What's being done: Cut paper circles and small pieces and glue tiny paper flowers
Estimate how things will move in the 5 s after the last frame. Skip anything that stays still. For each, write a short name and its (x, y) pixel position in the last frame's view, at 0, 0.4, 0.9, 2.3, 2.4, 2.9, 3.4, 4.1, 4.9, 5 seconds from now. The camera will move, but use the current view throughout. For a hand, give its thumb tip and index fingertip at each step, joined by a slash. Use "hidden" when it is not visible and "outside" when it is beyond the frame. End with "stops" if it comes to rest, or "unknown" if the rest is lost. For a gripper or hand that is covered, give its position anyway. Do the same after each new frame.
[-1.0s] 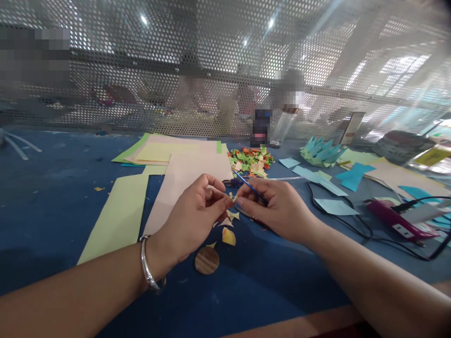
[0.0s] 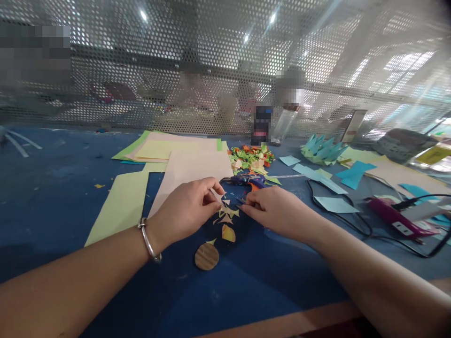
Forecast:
thin blue paintbrush: (258, 217) (261, 232) stops
folded yellow and peach paper flower: (228, 233) (228, 233) (228, 233) (233, 246) (235, 248) (241, 257) (227, 201) (228, 197) (238, 196) (239, 195)
left hand: (221, 204)/(224, 197) (219, 197)/(221, 196) (231, 227)/(218, 229) (233, 228)/(229, 235) (236, 238)/(229, 240) (238, 253)/(245, 257) (235, 198)/(231, 198) (233, 195)/(232, 195) (242, 202)/(238, 187) (243, 204)/(237, 186)
right hand: (245, 206)/(261, 216) (247, 212)/(259, 217) (243, 208)/(252, 214) (241, 207)/(246, 212) (240, 208)/(246, 212) (239, 207)/(245, 212) (240, 194)/(243, 204) (230, 205)/(236, 208) (242, 198)/(238, 203) (242, 198)/(238, 202)

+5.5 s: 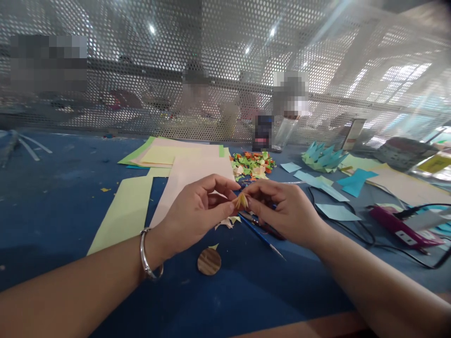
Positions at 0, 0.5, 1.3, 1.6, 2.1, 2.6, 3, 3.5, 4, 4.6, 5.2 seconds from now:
folded yellow and peach paper flower: (242, 201) (238, 208) (231, 226) (237, 216) (239, 211) (240, 210) (238, 212) (245, 199) (245, 200) stops
left hand: (241, 204)/(240, 191) (238, 202)/(236, 195) (238, 211)/(237, 202) (236, 208)/(237, 189) (238, 205)/(236, 189) (241, 210)/(237, 185) (236, 200)/(235, 187) (244, 209)/(237, 192) (245, 206)/(236, 191) (243, 208)/(234, 187) (236, 203)/(237, 200)
right hand: (246, 203)/(241, 203) (245, 209)/(239, 213) (239, 226)/(228, 226) (247, 216)/(237, 214) (248, 214)/(243, 212) (248, 214)/(242, 210) (244, 215)/(240, 215) (249, 201)/(247, 200) (248, 203)/(246, 202) stops

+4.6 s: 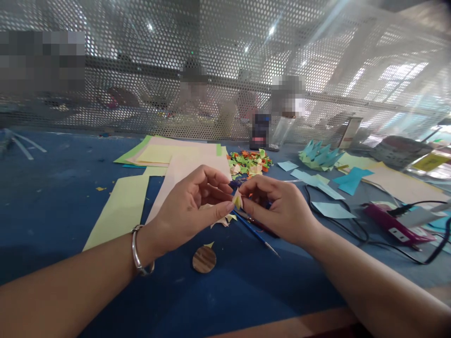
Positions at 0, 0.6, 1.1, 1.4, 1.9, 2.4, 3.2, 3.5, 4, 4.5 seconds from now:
folded yellow and peach paper flower: (237, 199) (235, 200) (236, 200) (235, 201) (233, 200) (232, 201) (231, 198) (229, 198) (230, 201) (229, 204)
left hand: (235, 207)/(227, 186) (229, 202)/(230, 199) (230, 208)/(235, 197) (229, 206)/(230, 195) (219, 205)/(229, 206) (233, 209)/(232, 206) (229, 204)/(229, 197) (221, 202)/(228, 200) (225, 202)/(230, 200) (227, 204)/(230, 205)

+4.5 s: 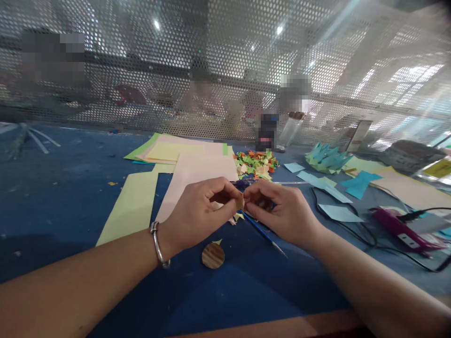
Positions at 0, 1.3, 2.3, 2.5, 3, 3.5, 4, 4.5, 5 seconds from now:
folded yellow and peach paper flower: (241, 201) (241, 203) (235, 210) (234, 212) (235, 211) (236, 208) (220, 161) (204, 169) (205, 171)
blue hot glue gun: hidden (250, 182) (250, 182) (250, 182) (250, 182) (250, 182) (250, 182) (254, 182) (260, 174)
left hand: (241, 200)/(243, 202) (238, 204)/(242, 203) (236, 210)/(237, 213) (233, 211)/(236, 215) (234, 210)/(236, 214) (235, 207)/(238, 212) (220, 163)/(216, 164) (205, 174)/(200, 174) (206, 175)/(200, 175)
right hand: (249, 205)/(244, 201) (248, 203)/(242, 205) (245, 210)/(241, 216) (244, 211)/(241, 217) (243, 211)/(241, 216) (244, 209)/(241, 214) (261, 186)/(263, 189) (263, 193)/(267, 187) (263, 186)/(268, 185)

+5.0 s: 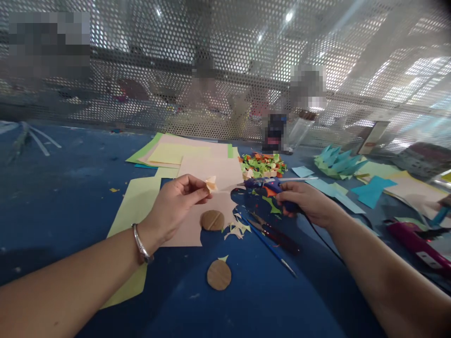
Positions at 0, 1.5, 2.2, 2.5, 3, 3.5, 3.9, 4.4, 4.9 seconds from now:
folded yellow and peach paper flower: (211, 185) (218, 193) (218, 193) (217, 192) (223, 197) (225, 199) (224, 199) (224, 199) (213, 183)
blue hot glue gun: (269, 185) (303, 155) (311, 167) (288, 184) (276, 195) (274, 196) (273, 196) (272, 198) (270, 189)
left hand: (213, 189)/(207, 189) (218, 200)/(213, 198) (220, 200)/(213, 198) (219, 198)/(212, 197) (219, 203)/(216, 203) (218, 203)/(217, 204) (219, 203)/(217, 204) (219, 205)/(218, 206) (212, 191)/(208, 190)
right hand: (273, 199)/(278, 198) (293, 183)/(300, 191) (290, 186)/(290, 192) (271, 204)/(279, 214) (265, 210)/(268, 214) (262, 209)/(265, 214) (264, 211)/(265, 215) (263, 211)/(260, 211) (263, 201)/(276, 217)

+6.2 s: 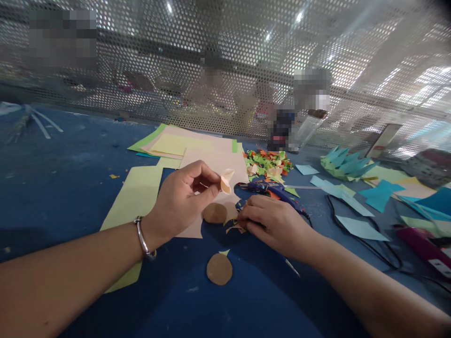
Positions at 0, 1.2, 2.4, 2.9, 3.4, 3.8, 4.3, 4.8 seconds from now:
folded yellow and peach paper flower: (226, 181) (245, 201) (246, 201) (248, 202) (247, 204) (248, 204) (247, 205) (243, 199)
left hand: (221, 186)/(220, 185) (230, 203)/(236, 209) (232, 203)/(238, 208) (234, 204)/(240, 211) (233, 207)/(239, 214) (233, 206)/(241, 213) (233, 207)/(240, 213) (229, 201)/(237, 207)
right hand: (245, 220)/(243, 228) (260, 202)/(255, 203) (255, 207)/(250, 202) (260, 207)/(253, 207) (260, 208)/(252, 208) (261, 208)/(253, 206) (260, 208)/(252, 207) (257, 205)/(257, 201)

